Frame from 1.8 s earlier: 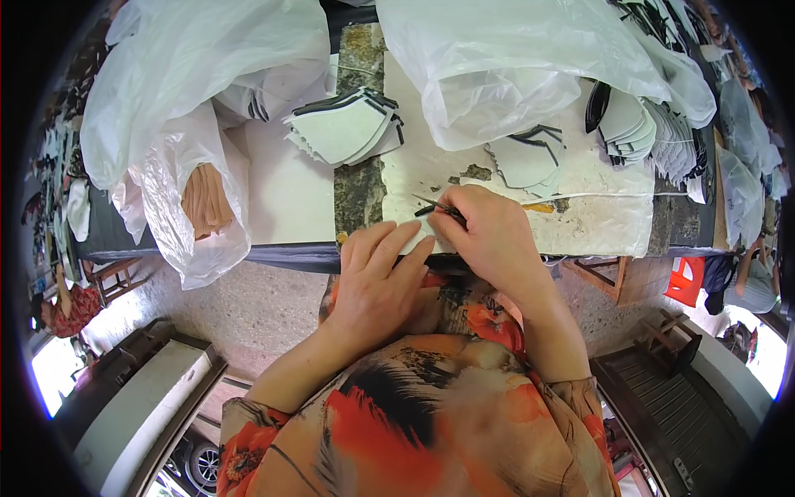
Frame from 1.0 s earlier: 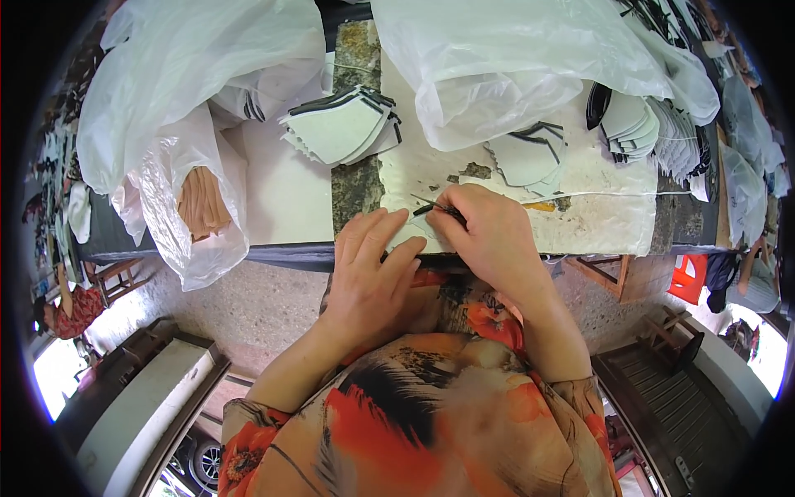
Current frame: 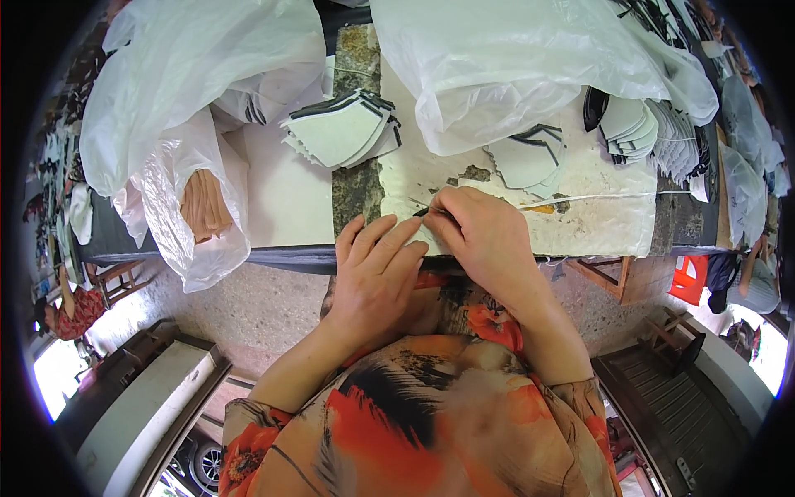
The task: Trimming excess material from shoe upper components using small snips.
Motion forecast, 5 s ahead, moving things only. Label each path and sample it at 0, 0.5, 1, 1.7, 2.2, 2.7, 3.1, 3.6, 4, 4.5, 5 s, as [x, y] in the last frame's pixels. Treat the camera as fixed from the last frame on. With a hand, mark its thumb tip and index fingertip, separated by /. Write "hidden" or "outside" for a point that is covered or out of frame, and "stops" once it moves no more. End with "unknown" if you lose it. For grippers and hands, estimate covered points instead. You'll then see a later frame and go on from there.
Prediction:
small black thread snips: [442, 211] [445, 205] [451, 196] [456, 206] [458, 203] [465, 188] [464, 187] [469, 189] [471, 188] [483, 189] [493, 187]
white shoe piece with black edging: [427, 236] [431, 236] [439, 233] [432, 232] [440, 232] [446, 229] [447, 228] [452, 229] [454, 229] [459, 228] [468, 228]
thin white reinforcement tape: [586, 196] [587, 196] [589, 196] [587, 194] [586, 192] [593, 188] [593, 191] [596, 193] [599, 192] stops
left hand: [414, 263]/[421, 246] [413, 261]/[418, 243] [412, 262]/[428, 231] [412, 265]/[430, 233] [413, 268]/[429, 232] [417, 262]/[429, 232] [436, 245]/[430, 229] [434, 240]/[436, 215] [434, 241]/[436, 216] [431, 241]/[447, 214] [432, 244]/[457, 214]
right hand: [431, 218]/[444, 213] [433, 217]/[448, 211] [443, 202]/[456, 196] [442, 215]/[450, 205] [445, 208]/[456, 203] [454, 198]/[467, 188] [452, 198]/[469, 191] [462, 195]/[478, 191] [463, 195]/[477, 186] [476, 198]/[490, 192] [483, 194]/[495, 187]

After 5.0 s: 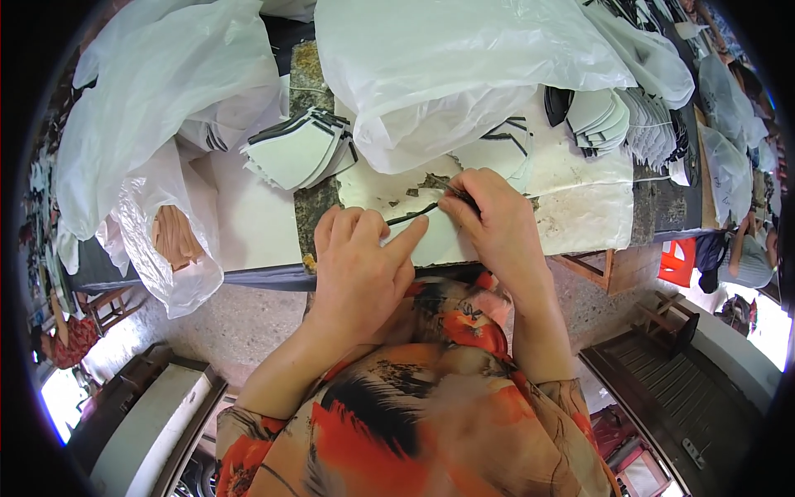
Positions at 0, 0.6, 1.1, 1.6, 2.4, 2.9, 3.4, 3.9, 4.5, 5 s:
small black thread snips: [457, 193] [454, 187] [456, 187] [457, 186] [456, 221] [469, 241] [470, 236] [467, 230] [497, 213] [515, 173]
white shoe piece with black edging: [434, 236] [429, 235] [424, 235] [426, 234] [403, 247] [400, 267] [425, 266] [433, 262] [379, 249] [283, 160]
thin white reinforcement tape: [574, 186] [574, 187] [573, 187] [577, 189] [575, 204] [587, 204] [598, 211] [608, 198] stops
left hand: [399, 255]/[421, 223] [401, 252]/[412, 210] [396, 253]/[405, 223] [394, 249]/[414, 220] [392, 261]/[388, 212] [402, 249]/[401, 253] [430, 243]/[437, 235] [436, 239]/[441, 230] [372, 229]/[378, 211] [425, 226]/[427, 198]
right hand: [447, 201]/[459, 192] [445, 195]/[459, 187] [446, 194]/[460, 184] [446, 193]/[458, 185] [436, 240]/[445, 223] [476, 254]/[464, 231] [469, 250]/[465, 227] [463, 247]/[467, 225] [486, 224]/[481, 203] [506, 180]/[513, 148]

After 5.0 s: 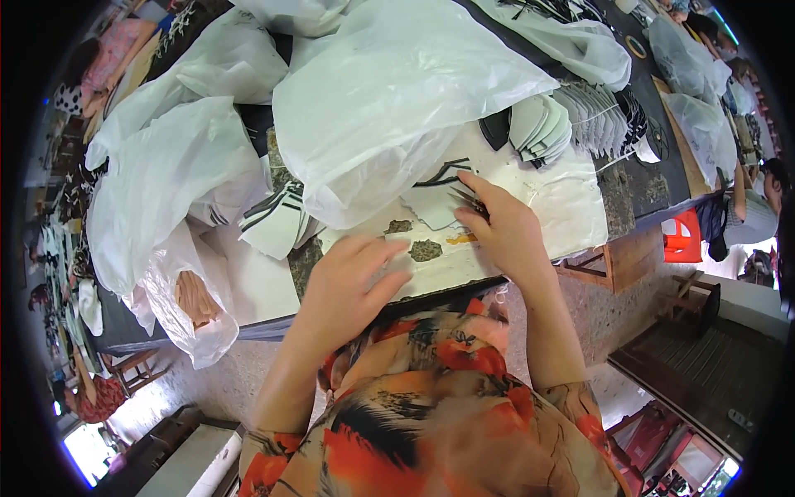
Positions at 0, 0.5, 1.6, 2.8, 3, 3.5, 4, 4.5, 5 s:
small black thread snips: [473, 203] [477, 203] [439, 279] [442, 293] [418, 337] [398, 253] [398, 257] stops
white shoe piece with black edging: [435, 203] [444, 213] [404, 270] [396, 261] [409, 277] [386, 281] [383, 284] stops
thin white reinforcement tape: [563, 185] [563, 185] [563, 185] [528, 234] [514, 250] [529, 225] stops
left hand: [396, 265]/[394, 242] [427, 233]/[420, 204] [394, 259]/[404, 243] [395, 300]/[391, 282] [392, 313]/[392, 284] [398, 321]/[397, 290] [395, 319]/[397, 291] [394, 320]/[396, 294] [388, 317]/[394, 291]
right hand: [466, 211]/[468, 181] [463, 222]/[463, 186] [441, 283]/[431, 263] [421, 307]/[424, 296] [396, 340]/[399, 331] [390, 262]/[400, 259] stops

